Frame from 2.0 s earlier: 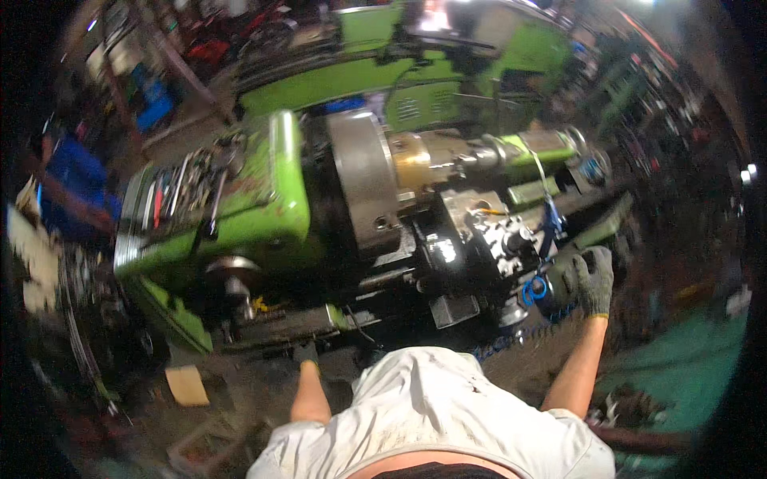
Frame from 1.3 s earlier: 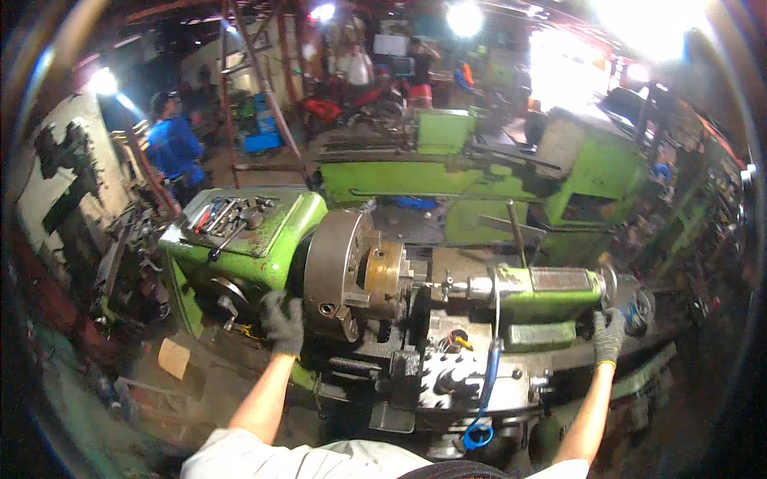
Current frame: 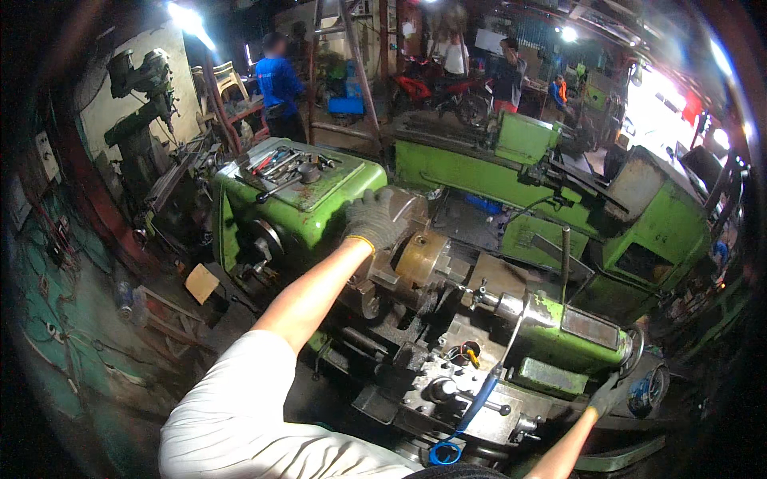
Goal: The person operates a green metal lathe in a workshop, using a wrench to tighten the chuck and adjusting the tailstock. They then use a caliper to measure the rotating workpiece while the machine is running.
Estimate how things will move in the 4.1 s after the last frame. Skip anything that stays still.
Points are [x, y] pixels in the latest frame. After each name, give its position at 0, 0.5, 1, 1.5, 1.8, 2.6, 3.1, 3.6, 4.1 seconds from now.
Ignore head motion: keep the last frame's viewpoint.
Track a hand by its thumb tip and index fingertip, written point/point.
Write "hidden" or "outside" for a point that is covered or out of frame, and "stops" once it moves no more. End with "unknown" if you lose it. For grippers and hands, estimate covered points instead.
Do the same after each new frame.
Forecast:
large steel lathe chuck with brass-colored inner chuck: [393, 249] [407, 253] [407, 249] [404, 247] [398, 251] [411, 250] [407, 253] [394, 251] [409, 258]
left hand: [399, 220]/[383, 189] [411, 224]/[403, 189] [415, 224]/[405, 190] [400, 224]/[393, 192] [402, 223]/[395, 193] stops
right hand: [618, 372]/[628, 375] [581, 416]/[588, 415] [580, 373]/[592, 363] [522, 153]/[503, 133] [613, 92]/[593, 62] [407, 34]/[406, 26] [417, 42]/[417, 34] [409, 277]/[401, 245] [443, 357]/[444, 341]

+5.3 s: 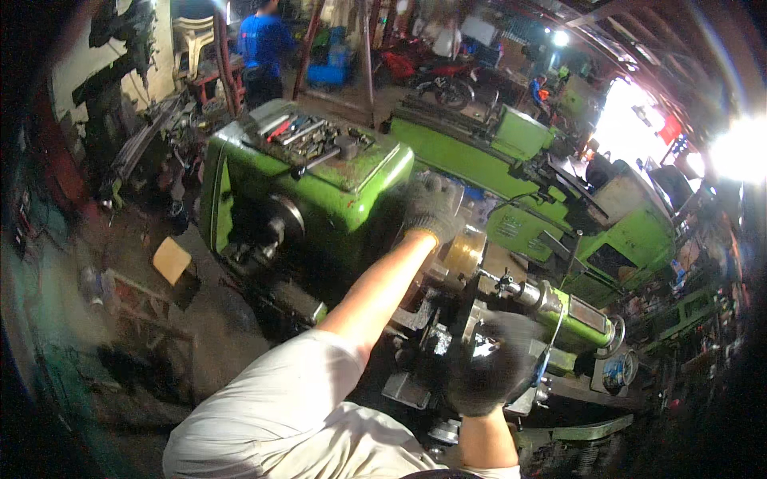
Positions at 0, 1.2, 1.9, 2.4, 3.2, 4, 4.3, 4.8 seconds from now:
large steel lathe chuck with brass-colored inner chuck: [448, 245] [426, 222] [426, 219] [434, 225] [419, 214] [425, 223] [434, 231] [430, 235]
left hand: [463, 215]/[449, 180] [464, 221]/[455, 189] [455, 237]/[449, 208] [462, 233]/[458, 208] [449, 232]/[447, 214] [455, 216]/[453, 204] [455, 210]/[452, 201] [444, 204]/[441, 198]
right hand: [459, 349]/[475, 331] [437, 133]/[443, 116] [445, 180]/[454, 179] [449, 189]/[457, 189] [437, 184]/[445, 183] [438, 178]/[451, 175] [436, 178]/[450, 174] [428, 179]/[438, 174]

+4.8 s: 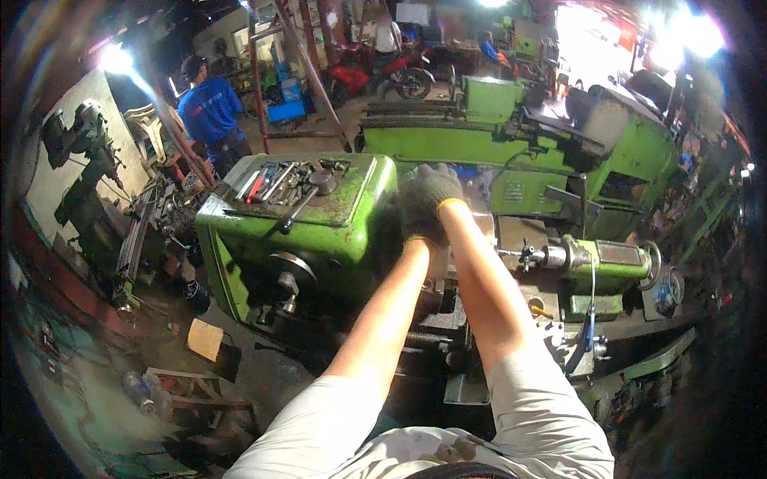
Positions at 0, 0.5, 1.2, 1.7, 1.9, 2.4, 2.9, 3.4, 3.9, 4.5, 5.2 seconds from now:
left hand: [441, 201]/[435, 196] [441, 201]/[435, 191] [435, 204]/[427, 190] [449, 201]/[436, 181] [462, 211]/[444, 183] [455, 207]/[425, 171] [432, 208]/[401, 170] [440, 204]/[407, 173] [437, 206]/[404, 173] [438, 205]/[399, 175] [446, 237]/[407, 205]
right hand: [415, 181]/[424, 172] [421, 181]/[423, 172] [417, 179]/[419, 176] [486, 178]/[488, 158] [600, 195]/[607, 178] [674, 270]/[685, 274] [653, 256]/[657, 261] [656, 252]/[659, 253] [657, 256]/[662, 259] [648, 315]/[656, 314] [485, 370]/[488, 355]

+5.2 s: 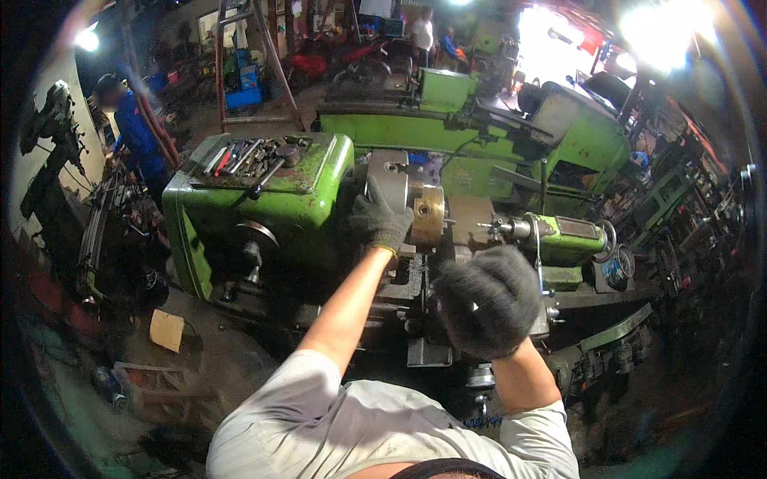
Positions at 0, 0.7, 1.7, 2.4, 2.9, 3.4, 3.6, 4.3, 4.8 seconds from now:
left hand: [402, 207]/[367, 176] [413, 232]/[368, 200] [394, 200]/[355, 169] [400, 245]/[349, 221] [399, 239]/[350, 209] [395, 255]/[342, 228] [396, 246]/[342, 219] [398, 201]/[355, 170] [399, 260]/[345, 238]
right hand: [448, 294]/[449, 272] [574, 302]/[574, 293] [568, 285]/[571, 278] [550, 292]/[552, 284] [551, 283]/[551, 275] [542, 284]/[541, 274] [540, 286]/[540, 273] [543, 281]/[539, 275] [546, 281]/[543, 273]

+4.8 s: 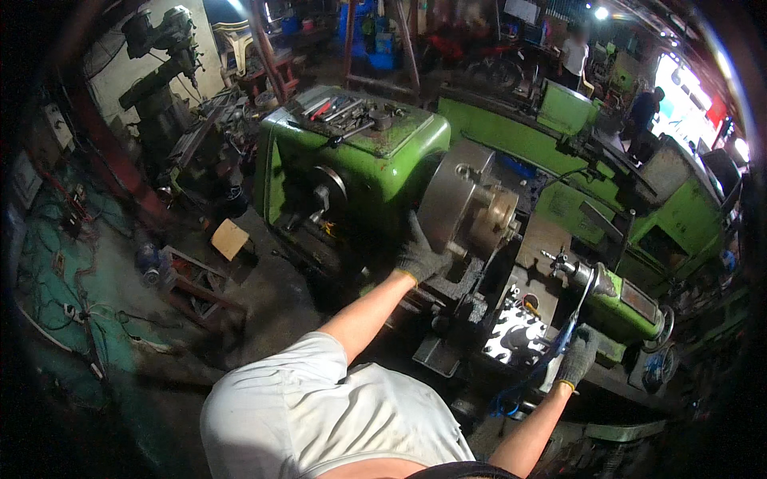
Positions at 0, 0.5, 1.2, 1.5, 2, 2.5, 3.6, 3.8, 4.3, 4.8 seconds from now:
metal gear lever with black knob: [354, 133] [365, 126] [370, 140] [373, 139] stops
left hand: [450, 253]/[407, 213] [370, 146]/[355, 123] [387, 158]/[362, 143] [385, 295]/[377, 286] [378, 314]/[377, 325] [384, 318]/[383, 316] [463, 306]/[472, 298] [478, 304]/[486, 295] [492, 312]/[502, 303] [506, 303]/[509, 299]
right hand: [580, 339]/[582, 329] [578, 353]/[580, 343] [578, 342]/[578, 333] [583, 376]/[587, 369] outside [432, 475]/[435, 478] [473, 473]/[476, 477] outside outside [567, 356]/[572, 347]

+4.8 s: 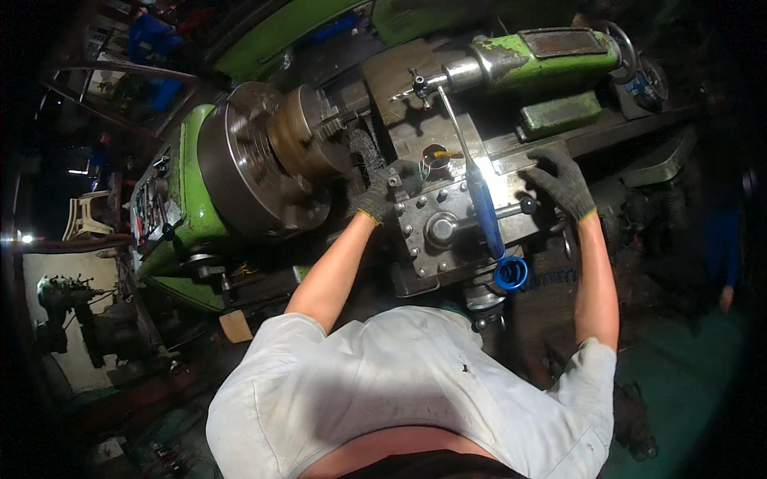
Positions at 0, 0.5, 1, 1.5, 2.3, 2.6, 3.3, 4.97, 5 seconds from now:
small open oil can: [435, 159] [435, 159] [427, 153] [428, 155] [432, 146] [427, 144] [431, 146] [388, 131] [388, 131]
small yellow-handled brush: [446, 154] [438, 152] hidden hidden [429, 141] [421, 137] [434, 134] [383, 117] [382, 118]
left hand: [415, 177]/[416, 167] [417, 171]/[414, 158] [442, 173]/[442, 151] [433, 170]/[435, 149] [441, 154]/[427, 132] [436, 154]/[424, 130] [440, 154]/[426, 129] [405, 132]/[387, 122] [403, 132]/[386, 122]
right hand: [531, 174]/[529, 156] [446, 142]/[446, 129] [439, 161]/[427, 129] [434, 149]/[433, 134] [443, 146]/[439, 129] [443, 147]/[427, 130] [451, 156]/[437, 143] [411, 115]/[403, 100] [408, 114]/[401, 99]

